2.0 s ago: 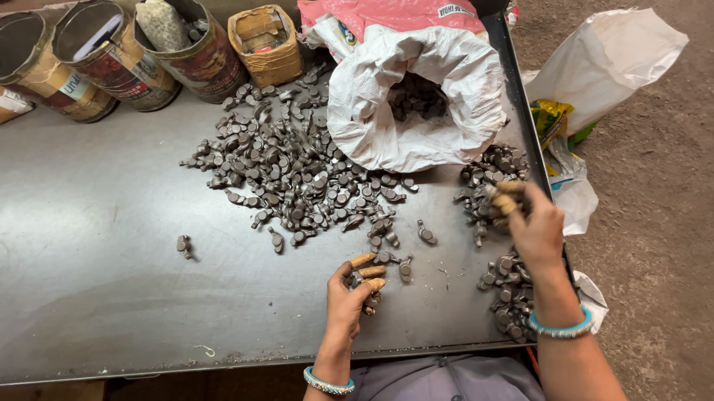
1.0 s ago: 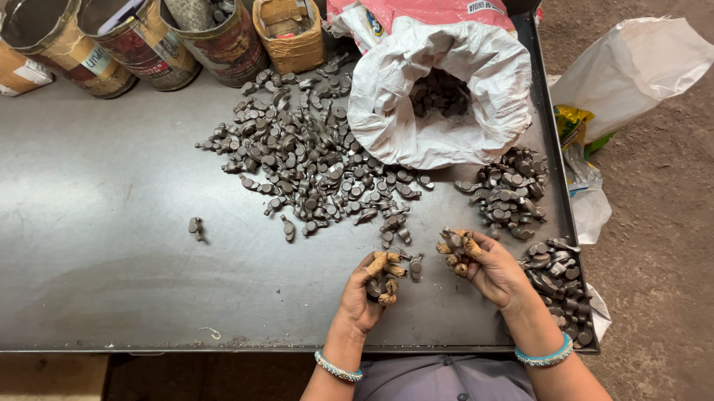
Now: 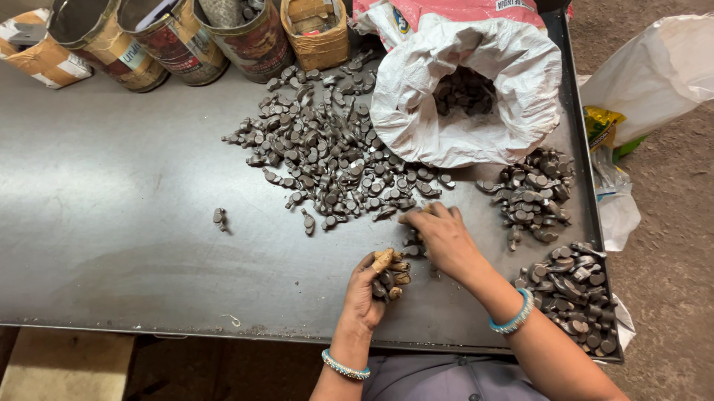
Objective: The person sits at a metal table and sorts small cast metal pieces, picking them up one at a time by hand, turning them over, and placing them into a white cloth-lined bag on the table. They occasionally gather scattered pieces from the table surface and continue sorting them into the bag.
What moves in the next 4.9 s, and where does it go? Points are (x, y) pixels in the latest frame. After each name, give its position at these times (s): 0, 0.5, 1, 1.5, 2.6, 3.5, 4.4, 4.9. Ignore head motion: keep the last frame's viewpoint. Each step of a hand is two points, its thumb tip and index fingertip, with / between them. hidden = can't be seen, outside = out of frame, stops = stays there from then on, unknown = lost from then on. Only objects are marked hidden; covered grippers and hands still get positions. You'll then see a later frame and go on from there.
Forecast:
first handful of cast metal pieces: (385, 285) (393, 285) (388, 286) (388, 287) (400, 280) (421, 295) (401, 282) (421, 294)
small cast metal piece: hidden hidden (413, 253) (413, 253) (413, 253) (413, 253) (458, 243) (452, 261)
left hand: (385, 256)/(391, 256) (397, 257)/(403, 257) (393, 259)/(399, 259) (395, 261)/(402, 258) (425, 277)/(422, 265) (426, 267)/(433, 268) (417, 266)/(423, 253) (431, 266)/(436, 270)
right hand: (425, 234)/(405, 217) (446, 259)/(448, 227) (460, 240)/(466, 223) (493, 245)/(477, 227) (461, 267)/(458, 250) (461, 274)/(452, 261) (476, 243)/(473, 227) (467, 260)/(459, 244)

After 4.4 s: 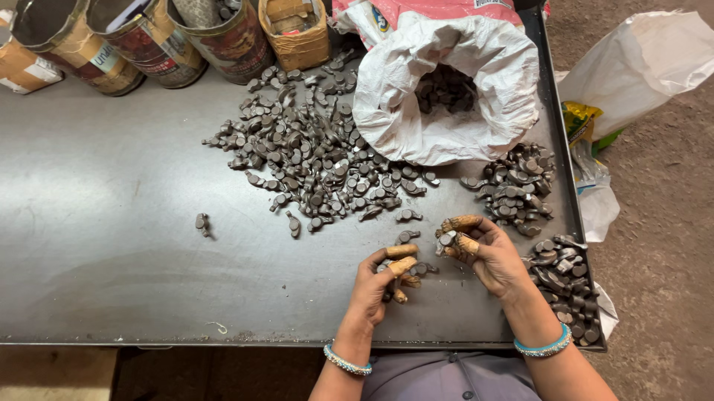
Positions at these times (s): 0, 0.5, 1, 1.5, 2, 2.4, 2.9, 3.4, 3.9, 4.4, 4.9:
first handful of cast metal pieces: (390, 281) (411, 292) (396, 290) (376, 284) (381, 285) (404, 288) (394, 289) (388, 290) (383, 254) (375, 282) (377, 290)
small cast metal piece: (407, 236) (407, 236) (407, 236) (407, 236) (420, 234) (431, 251) hidden hidden hidden hidden hidden
small cast metal piece: (446, 239) (441, 258) (485, 216) hidden hidden hidden hidden hidden hidden hidden hidden
left hand: (406, 264)/(412, 250) (420, 264)/(425, 267) (401, 261)/(412, 259) (376, 256)/(382, 247) (394, 262)/(395, 257) (411, 259)/(414, 261) (399, 259)/(410, 262) (393, 260)/(403, 260) (395, 226)/(376, 201) (393, 264)/(390, 243) (387, 261)/(395, 249)
right hand: (463, 238)/(460, 223) (455, 255)/(447, 241) (481, 217)/(486, 205) (460, 215)/(461, 202) (435, 233)/(432, 219) (445, 247)/(436, 235) (488, 176)/(499, 166) (459, 194)/(463, 182) (422, 198)/(422, 163) (452, 256)/(434, 232) (449, 252)/(447, 234)

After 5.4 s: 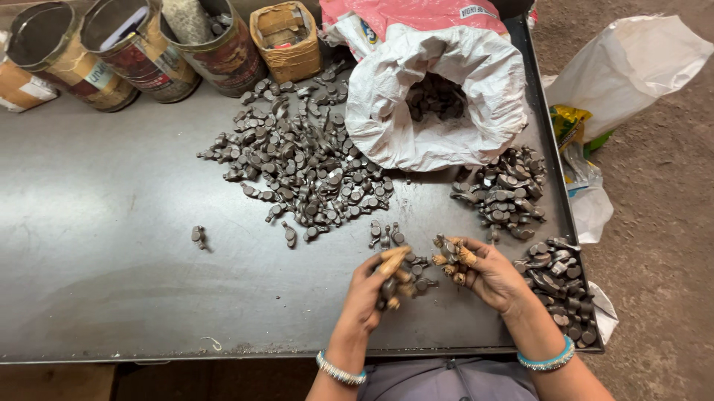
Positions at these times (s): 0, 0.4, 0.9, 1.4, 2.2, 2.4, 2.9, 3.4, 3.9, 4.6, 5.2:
second handful of cast metal pieces: hidden hidden hidden (399, 275) (388, 277) (361, 268) (376, 271) (384, 272) (389, 279) (378, 264) (401, 279)
left hand: (393, 259)/(403, 250) (414, 134)/(401, 112) (396, 260)/(381, 236) (431, 286)/(405, 260) (380, 248)/(398, 250) (359, 242)/(371, 246) (381, 251)/(389, 254) (394, 260)/(395, 253) (381, 254)/(390, 255) (396, 251)/(388, 227) (385, 244)/(408, 256)
right hand: (460, 247)/(445, 239) (446, 179)/(456, 157) (413, 251)/(418, 233) (451, 256)/(448, 241) (428, 266)/(421, 251) (437, 274)/(408, 257) (445, 263)/(440, 245) (420, 262)/(418, 247) (423, 264)/(417, 245) (442, 241)/(437, 233) (430, 261)/(418, 245)

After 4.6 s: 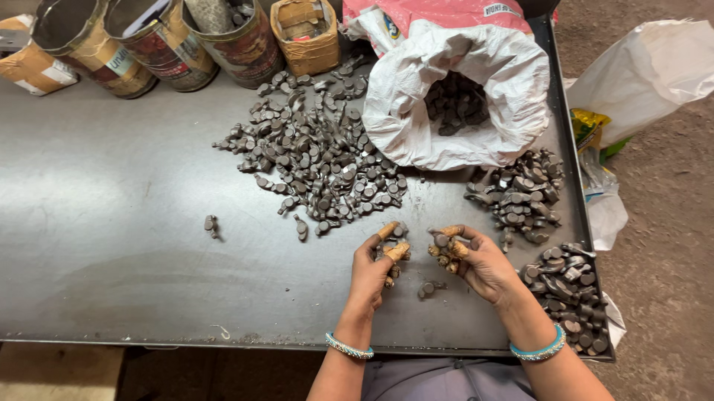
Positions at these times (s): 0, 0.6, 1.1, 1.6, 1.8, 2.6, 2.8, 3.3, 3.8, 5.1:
second handful of cast metal pieces: (386, 262) (409, 278) (378, 274) (401, 278) (402, 278) (369, 273) (367, 275) (389, 270) (451, 144) hidden
small cast metal piece: (399, 231) (399, 231) (399, 231) (399, 231) (399, 231) (407, 240) (408, 238) (443, 248) (477, 256) hidden
left hand: (405, 250)/(397, 226) (394, 242)/(416, 255) (392, 257)/(390, 251) (418, 267)/(415, 260) (418, 265)/(417, 262) (373, 250)/(379, 249) (371, 251)/(377, 250) (396, 243)/(403, 246) (484, 144)/(457, 125) (375, 194)/(370, 187)
right hand: (452, 242)/(446, 233) (439, 261)/(427, 245) (424, 261)/(408, 247) (448, 253)/(444, 242) (447, 254)/(443, 244) (417, 250)/(410, 225) (417, 247)/(418, 227) (457, 256)/(455, 239) (489, 263)/(490, 245) (436, 284)/(442, 263)

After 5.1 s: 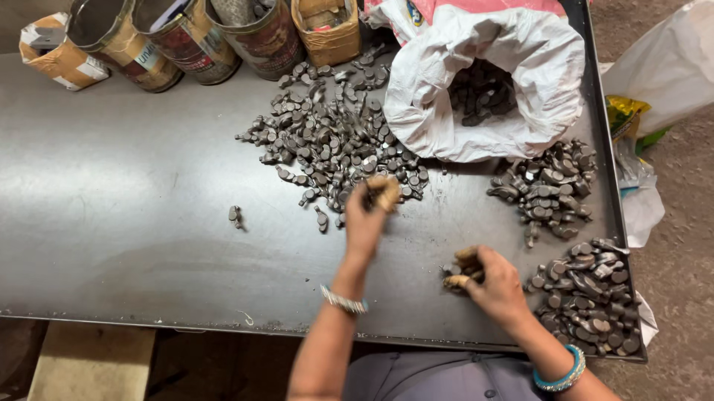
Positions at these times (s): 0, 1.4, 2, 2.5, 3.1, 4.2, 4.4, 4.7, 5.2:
cluster of cast metal pieces: hidden (364, 188) (364, 188) (349, 184) (414, 243) (434, 231) (430, 223) stops
left hand: (395, 186)/(389, 178) (444, 267)/(444, 263) (348, 220)/(302, 163) (332, 212)/(308, 150) (398, 254)/(381, 200) (406, 239)/(373, 196) (408, 253)/(376, 211) (436, 295)/(422, 270) (457, 283)/(445, 256)
right hand: (455, 277)/(463, 256) (473, 270)/(473, 260) (553, 182)/(564, 163) (376, 204)/(360, 157) (442, 265)/(421, 222) (475, 307)/(460, 286) (476, 300)/(461, 284) (483, 311)/(478, 296) (491, 263)/(492, 251)

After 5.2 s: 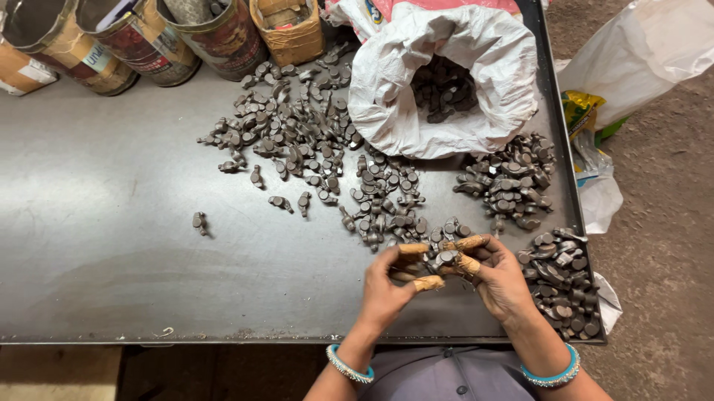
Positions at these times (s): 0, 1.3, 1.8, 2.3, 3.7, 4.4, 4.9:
small cast metal piece: hidden hidden hidden hidden hidden (449, 294) (465, 271)
left hand: (431, 278)/(419, 252) (342, 175)/(336, 181) (275, 77)/(269, 70) (423, 269)/(424, 254) (384, 265)/(385, 251) (387, 274)/(393, 261) (404, 272)/(403, 263)
right hand: (464, 256)/(465, 244) (453, 281)/(449, 258) (447, 281)/(439, 260) (453, 271)/(450, 256) (458, 279)/(445, 261) (459, 306)/(456, 282) (482, 276)/(461, 263)

